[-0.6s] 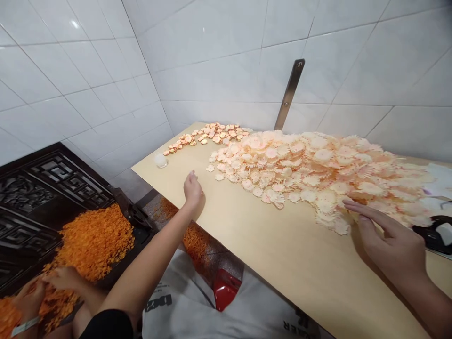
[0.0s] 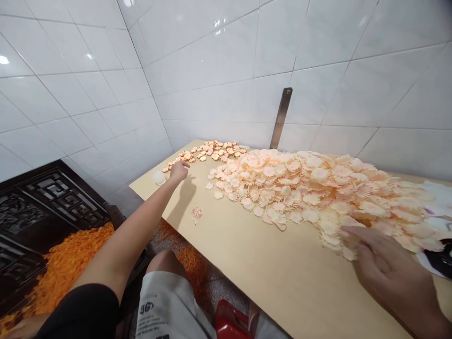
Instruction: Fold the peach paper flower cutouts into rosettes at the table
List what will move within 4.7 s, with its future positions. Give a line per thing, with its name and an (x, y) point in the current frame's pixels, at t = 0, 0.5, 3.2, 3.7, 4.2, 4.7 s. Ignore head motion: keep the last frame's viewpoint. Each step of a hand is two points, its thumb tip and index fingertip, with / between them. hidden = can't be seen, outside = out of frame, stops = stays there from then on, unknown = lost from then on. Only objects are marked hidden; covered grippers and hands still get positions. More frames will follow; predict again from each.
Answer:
left hand: (189, 169)/(190, 168) (193, 163)/(194, 162) (206, 165)/(210, 164) (198, 196)/(205, 193) (201, 198)/(207, 194) (200, 199)/(202, 196)
right hand: (358, 243)/(344, 228) (331, 252)/(317, 239) unknown

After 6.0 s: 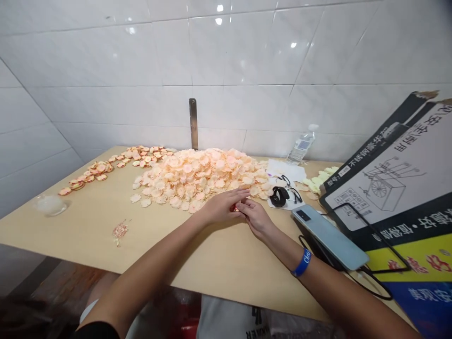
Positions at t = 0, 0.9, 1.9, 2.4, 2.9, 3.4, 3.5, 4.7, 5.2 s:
left hand: (244, 217)/(252, 196) (245, 218)/(247, 195) (246, 218)/(249, 204) (244, 216)/(246, 194) (247, 222)/(250, 204) (243, 214)/(244, 204) (242, 216)/(241, 198) (243, 215)/(245, 197) (245, 221)/(250, 206)

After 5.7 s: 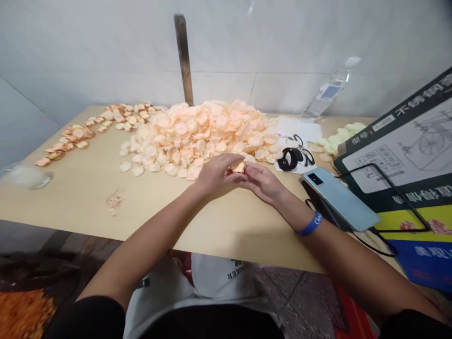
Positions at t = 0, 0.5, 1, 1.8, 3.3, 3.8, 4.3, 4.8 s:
left hand: (243, 179)/(241, 163) (245, 187)/(251, 166) (239, 175)/(237, 164) (241, 167)/(244, 166) (236, 163)/(234, 170) (236, 162)/(228, 170) (233, 163)/(230, 165) (237, 171)/(237, 170)
right hand: (243, 173)/(238, 175) (235, 176)/(237, 182) (242, 170)/(234, 176) (239, 169)/(242, 160) (234, 171)/(232, 181) (233, 174)/(232, 181) (236, 172)/(234, 180) (237, 172)/(235, 181)

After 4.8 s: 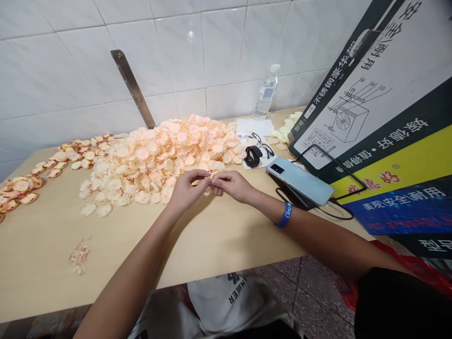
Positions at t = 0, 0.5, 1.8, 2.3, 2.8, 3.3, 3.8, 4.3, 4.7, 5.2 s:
small stack of red-edged peach flower cutouts: (211, 177) (214, 175) (212, 178) (213, 190) (214, 186) (212, 181) (216, 187) (212, 179) stops
left hand: (210, 180)/(210, 178) (216, 179)/(213, 173) (216, 183)/(216, 171) (220, 193)/(226, 177) (226, 196)/(226, 171) (218, 188)/(219, 172) (223, 196)/(226, 175) (217, 188)/(217, 166) (222, 191)/(222, 169) (215, 180)/(215, 179)
right hand: (210, 181)/(211, 189) (211, 176)/(216, 189) (217, 178)/(212, 183) (209, 185)/(209, 188) (212, 186)/(211, 186) (217, 183)/(214, 188) (208, 190)/(210, 197) (217, 179)/(213, 180) (214, 179)/(216, 181) (215, 178)/(217, 179)

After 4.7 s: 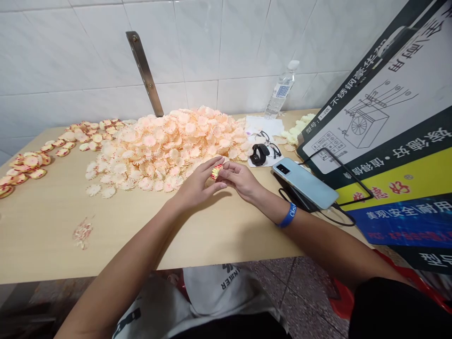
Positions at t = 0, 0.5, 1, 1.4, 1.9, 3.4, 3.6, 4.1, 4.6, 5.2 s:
left hand: (225, 184)/(227, 163) (219, 172)/(219, 172) (214, 173)/(214, 178) (211, 169)/(215, 168) (211, 175)/(216, 173) (209, 173)/(214, 177) (208, 170)/(211, 175) (210, 168)/(209, 171) (215, 171)/(219, 172) (209, 168)/(207, 175)

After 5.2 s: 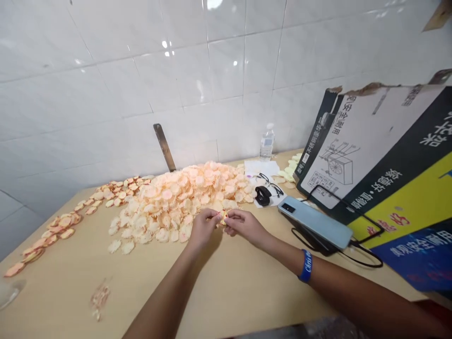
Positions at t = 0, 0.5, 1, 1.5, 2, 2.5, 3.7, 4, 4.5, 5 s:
left hand: (220, 209)/(219, 215) (221, 214)/(220, 217) (219, 212)/(223, 214) (220, 216)/(217, 218) (222, 213)/(225, 213) (221, 211)/(222, 216) (227, 217)/(229, 211) (226, 215)/(226, 212) (223, 217)/(226, 212) (221, 217)/(220, 219)

